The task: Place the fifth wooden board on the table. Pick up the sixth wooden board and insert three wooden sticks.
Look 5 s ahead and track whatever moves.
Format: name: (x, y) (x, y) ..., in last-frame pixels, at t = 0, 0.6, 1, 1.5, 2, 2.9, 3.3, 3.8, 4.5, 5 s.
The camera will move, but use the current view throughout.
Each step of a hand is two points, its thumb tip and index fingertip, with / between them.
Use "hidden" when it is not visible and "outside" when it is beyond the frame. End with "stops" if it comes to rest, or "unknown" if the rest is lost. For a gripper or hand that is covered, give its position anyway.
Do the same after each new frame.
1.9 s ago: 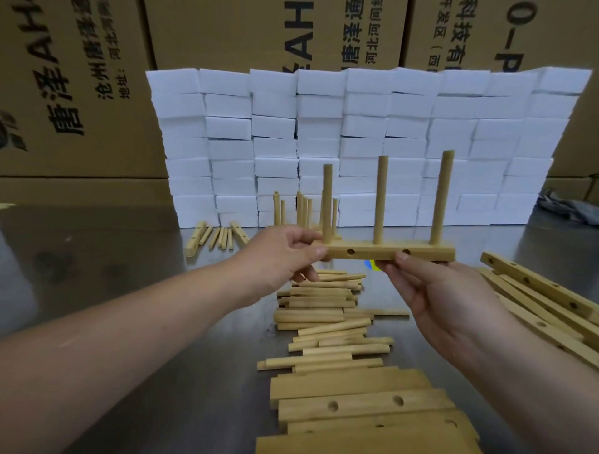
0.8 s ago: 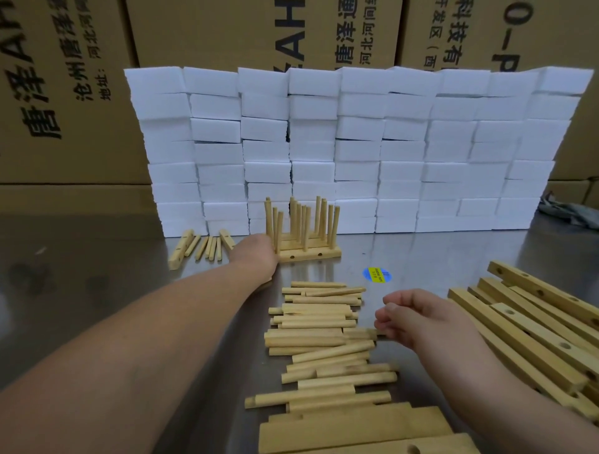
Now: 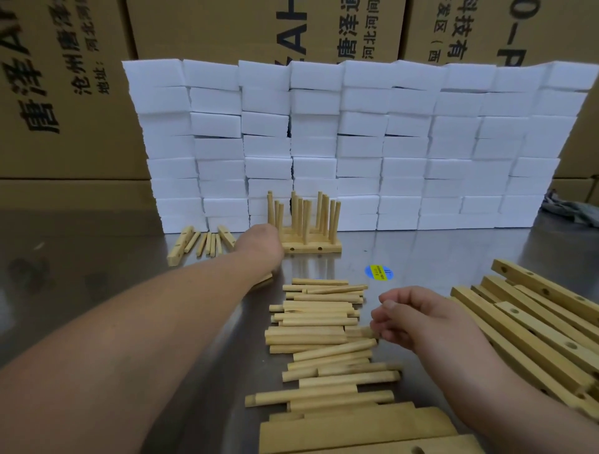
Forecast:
wooden board with three upright sticks: (310, 247) (307, 263) stops
wooden board with drilled holes: (530, 337) (530, 337) (529, 347) (495, 349) (464, 349) (472, 290) (482, 326) (492, 330) (487, 362) (468, 366)
wooden board with drilled holes: (513, 349) (514, 360) (515, 366) (482, 359) (484, 361) (489, 363) stops
round wooden stick: (263, 279) (263, 279) (252, 292) (253, 271) (281, 262) (344, 247) (350, 231) (358, 231) (364, 245) (350, 254)
left hand: (265, 248)/(269, 253) (249, 287)/(256, 268) (238, 292)/(243, 291) (242, 274)/(249, 262) (273, 260)/(283, 252) (342, 241)/(361, 256) (350, 228)/(369, 232) (366, 236)/(377, 229) (365, 240)/(352, 264) (352, 236)/(357, 275)
right hand: (380, 304)/(371, 305) (384, 296)/(371, 279) (456, 304)/(465, 314) (433, 315)/(452, 318) (415, 309)/(424, 322) (444, 240)/(434, 259) (426, 245)/(379, 214) (419, 228)/(392, 197) (411, 242)/(391, 212) (396, 253)/(382, 218)

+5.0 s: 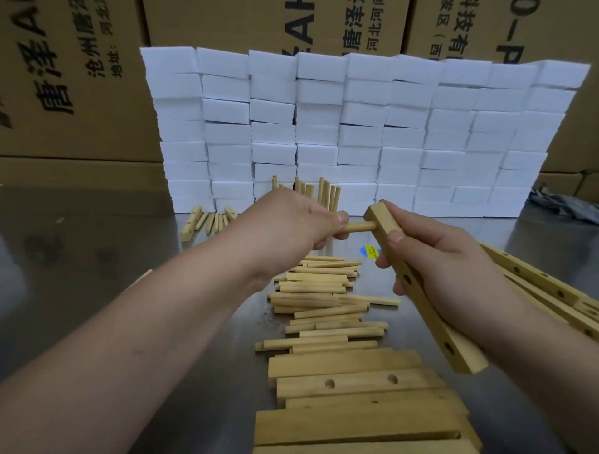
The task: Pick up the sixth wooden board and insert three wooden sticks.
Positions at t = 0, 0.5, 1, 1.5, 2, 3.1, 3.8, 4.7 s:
wooden board with drilled holes: (418, 281) (405, 223) (406, 234) (401, 233) (398, 234) (393, 231) (417, 234) (423, 213)
round wooden stick: (346, 227) (331, 174) (342, 178) (336, 184) (330, 185) (319, 189) (366, 179) (368, 157)
round wooden stick: hidden hidden hidden (331, 309) (360, 240) (366, 242) (372, 223) (375, 206)
round wooden stick: hidden hidden hidden hidden hidden hidden (346, 316) (389, 260)
left hand: (348, 209)/(351, 240) (286, 168)/(297, 191) (329, 305)/(328, 291) (334, 308)/(331, 298) (354, 236)/(367, 234) (362, 231)/(368, 258) (345, 309)/(328, 304) (376, 253)/(392, 250)
right hand: (383, 224)/(373, 194) (408, 214)/(385, 210) (405, 220)/(392, 214) (400, 224)/(388, 216) (398, 234)/(385, 202) (397, 222)/(380, 203) (421, 231)/(407, 216) (428, 217)/(417, 198)

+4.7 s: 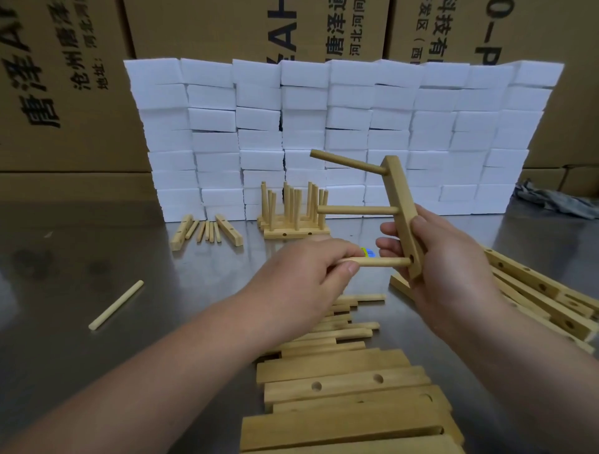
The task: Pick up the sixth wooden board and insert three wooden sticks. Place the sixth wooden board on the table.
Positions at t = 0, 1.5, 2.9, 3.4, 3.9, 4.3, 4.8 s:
wooden board with drilled holes: (403, 214) (399, 209) (333, 223) (305, 222) (304, 243) (300, 238) (297, 239)
round wooden stick: (348, 162) (333, 159) (260, 172) (260, 197) (269, 218) (265, 215) (264, 214)
round wooden stick: (358, 210) (347, 218) (334, 180) (302, 193) (302, 220) (297, 215) (296, 213)
round wooden stick: (371, 262) (375, 274) (403, 184) (337, 189) (330, 219) (324, 214) (324, 212)
left hand: (358, 255)/(374, 252) (375, 260)/(386, 288) (289, 222)/(292, 206) (279, 227)/(275, 226) (279, 240)/(271, 243) (270, 233)/(263, 237) (296, 264)/(298, 267)
right hand: (409, 218)/(396, 200) (406, 218)/(385, 193) (396, 205)/(350, 226) (390, 219)/(365, 232) (381, 225)/(366, 234) (374, 230)/(358, 240) (391, 251)/(392, 230)

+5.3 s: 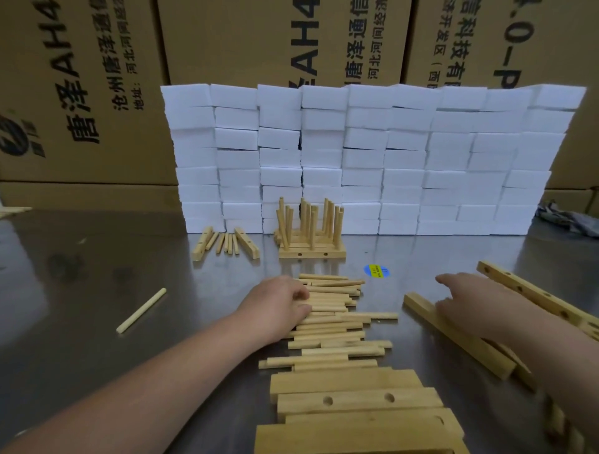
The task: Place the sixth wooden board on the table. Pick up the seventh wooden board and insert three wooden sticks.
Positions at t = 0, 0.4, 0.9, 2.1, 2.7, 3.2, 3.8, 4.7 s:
wooden board with drilled holes: (505, 351) (485, 331) (411, 314) (423, 302) (408, 296) (412, 301) stops
round wooden stick: hidden (321, 304) (324, 306) (354, 260) (345, 241) (342, 247) (347, 250) (327, 230)
left hand: (311, 301)/(310, 289) (314, 303)/(313, 305) (318, 303)/(315, 308) (356, 252)/(368, 264) (341, 235)/(347, 242) (348, 247)/(339, 255) (350, 238)/(349, 262) (343, 232)/(342, 228)
right hand: (437, 293)/(433, 273) (453, 296)/(446, 299) (386, 265)/(368, 261) (386, 235)/(379, 224) (386, 246)/(377, 213) (381, 246)/(369, 214) (384, 247)/(372, 216) (383, 245)/(368, 221)

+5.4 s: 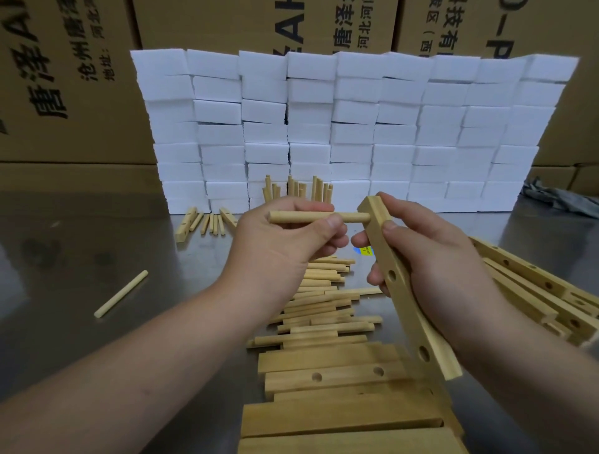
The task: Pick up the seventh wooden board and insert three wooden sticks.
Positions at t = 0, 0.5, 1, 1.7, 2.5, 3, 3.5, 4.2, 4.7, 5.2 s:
wooden board with drilled holes: (404, 281) (411, 272) (408, 286) (399, 205) (394, 211) (375, 214) (370, 212) (369, 214) (390, 209) (370, 215)
round wooden stick: (318, 217) (332, 212) (335, 234) (347, 156) (340, 168) (308, 171) (299, 173) (298, 181) (328, 168) (302, 168)
round wooden stick: hidden hidden hidden hidden (311, 277) (331, 210) (326, 217) (332, 222) (336, 210) (317, 204)
left hand: (339, 216)/(339, 209) (328, 207)/(338, 199) (329, 224)/(324, 257) (300, 271)/(297, 281) (302, 278)/(299, 283) (323, 208)/(336, 210) (328, 214)/(337, 211) (332, 211)/(324, 243) (329, 205)/(336, 216) (330, 201)/(332, 199)
right hand: (380, 219)/(365, 188) (388, 215)/(378, 188) (377, 225)/(368, 195) (401, 215)/(384, 225) (397, 226)/(382, 222) (386, 221)/(362, 202) (382, 208)/(364, 191) (377, 214)/(357, 199) (398, 207)/(381, 190) (377, 214)/(358, 199)

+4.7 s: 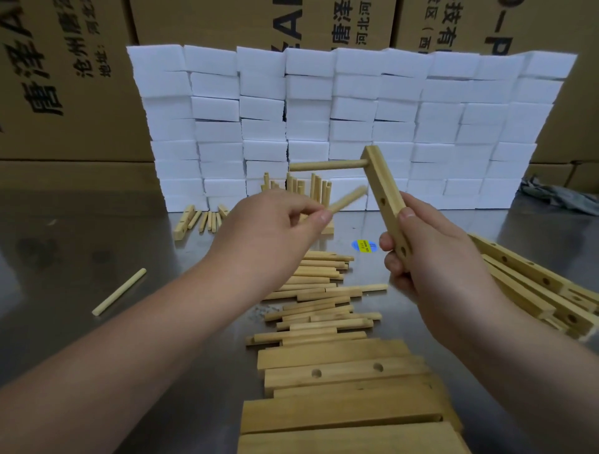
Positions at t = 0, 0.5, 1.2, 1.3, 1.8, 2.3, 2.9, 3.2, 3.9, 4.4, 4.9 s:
wooden board with drilled holes: (389, 205) (370, 211) (368, 213) (366, 216) (395, 224) (405, 228) (419, 215) (418, 210) (417, 207) (410, 199) (414, 193)
round wooden stick: (328, 165) (302, 164) (301, 158) (301, 160) (364, 143) (379, 163) (385, 155) (378, 151) (378, 144) (366, 133) (359, 131)
round wooden stick: (335, 207) (316, 201) (317, 204) (316, 205) (374, 173) (379, 185) (384, 186) (377, 186) (379, 180) (368, 179) (362, 185)
round wooden stick: hidden hidden hidden hidden (325, 302) (337, 308) (372, 238) (369, 240) (373, 238) (371, 243) (372, 246)
left hand: (329, 202)/(335, 213) (330, 198)/(331, 195) (319, 185)/(345, 201) (322, 181)/(340, 204) (327, 291)/(325, 289) (327, 300)/(323, 303) (328, 221)/(343, 226) (340, 220)/(360, 222) (345, 224)/(361, 226) (356, 239)/(362, 237) (366, 240)/(370, 243)
right hand: (397, 203)/(380, 186) (377, 210)/(358, 195) (376, 211)/(355, 189) (377, 213)/(356, 189) (396, 225)/(374, 224) (407, 229)/(388, 230) (422, 226)/(406, 231) (421, 225)/(403, 227) (419, 219)/(403, 225) (414, 215)/(387, 222) (419, 207)/(392, 215)

